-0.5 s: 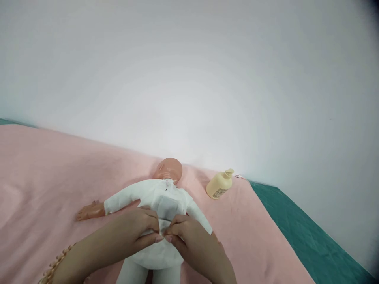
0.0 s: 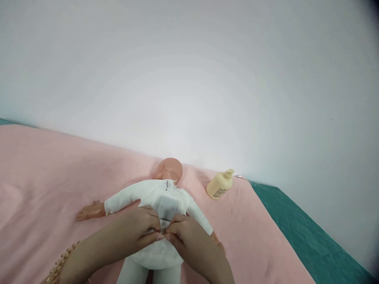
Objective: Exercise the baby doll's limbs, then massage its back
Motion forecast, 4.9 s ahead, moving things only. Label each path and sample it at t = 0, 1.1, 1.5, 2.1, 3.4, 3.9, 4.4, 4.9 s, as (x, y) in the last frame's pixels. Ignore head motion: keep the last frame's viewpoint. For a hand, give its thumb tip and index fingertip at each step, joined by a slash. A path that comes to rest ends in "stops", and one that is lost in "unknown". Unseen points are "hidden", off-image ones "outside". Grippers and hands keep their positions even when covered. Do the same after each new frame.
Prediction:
left hand: (160, 233)/(157, 242) (158, 230)/(159, 236) (159, 228)/(160, 234) (161, 226)/(160, 234) (162, 222)/(163, 229) (158, 213)/(168, 204) (164, 217)/(165, 202) (163, 210)/(164, 198)
right hand: (169, 235)/(168, 252) (170, 231)/(165, 244) (171, 227)/(163, 239) (172, 224)/(165, 236) (171, 222)/(163, 229) (172, 216)/(167, 205) (168, 213)/(167, 201) (167, 208)/(166, 199)

